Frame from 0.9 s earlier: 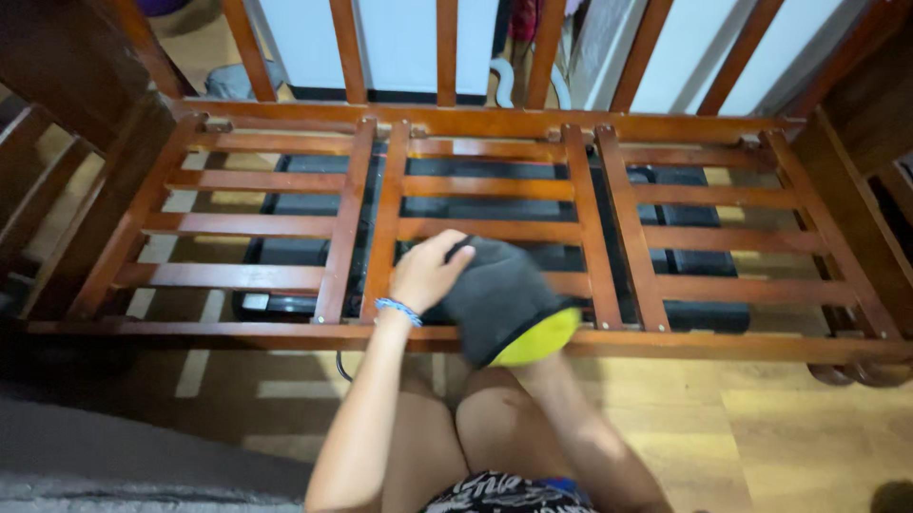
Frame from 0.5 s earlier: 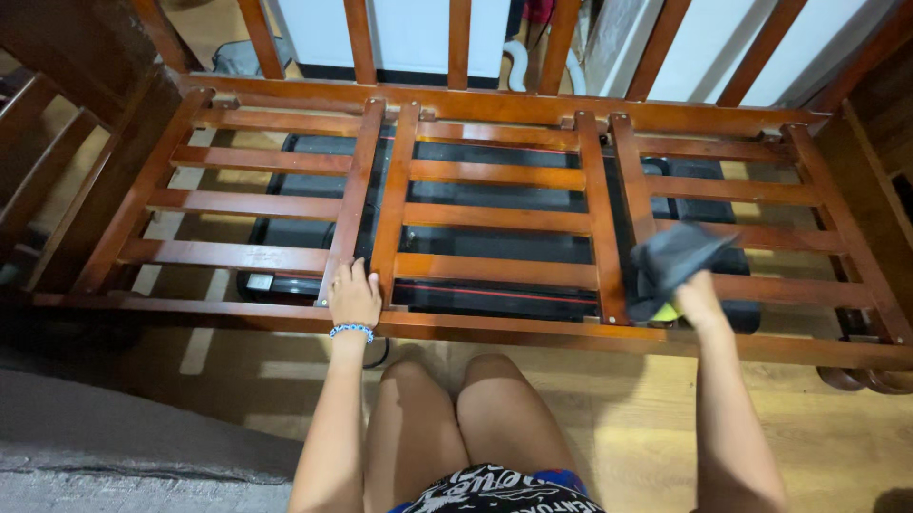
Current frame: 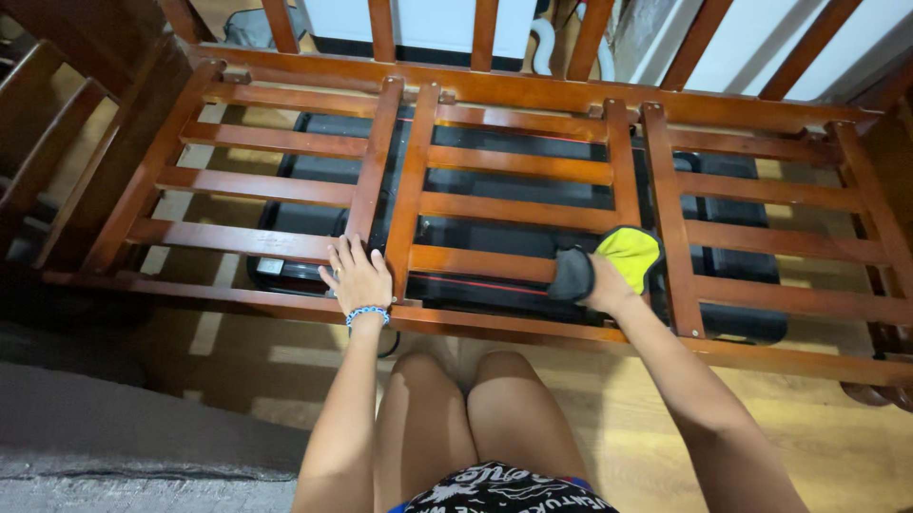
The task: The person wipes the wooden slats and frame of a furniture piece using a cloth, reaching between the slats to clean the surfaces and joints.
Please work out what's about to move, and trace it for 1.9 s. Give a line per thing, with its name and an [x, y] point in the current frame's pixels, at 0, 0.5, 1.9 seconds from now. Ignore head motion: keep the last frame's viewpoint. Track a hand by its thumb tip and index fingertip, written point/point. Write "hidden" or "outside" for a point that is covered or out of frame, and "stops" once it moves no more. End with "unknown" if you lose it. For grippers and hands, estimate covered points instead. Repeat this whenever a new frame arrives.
gray and yellow cleaning cloth: [608, 265] [455, 259] [539, 261]
right hand: [560, 289]/[566, 267] [428, 274]/[436, 264] [516, 280]/[520, 262]

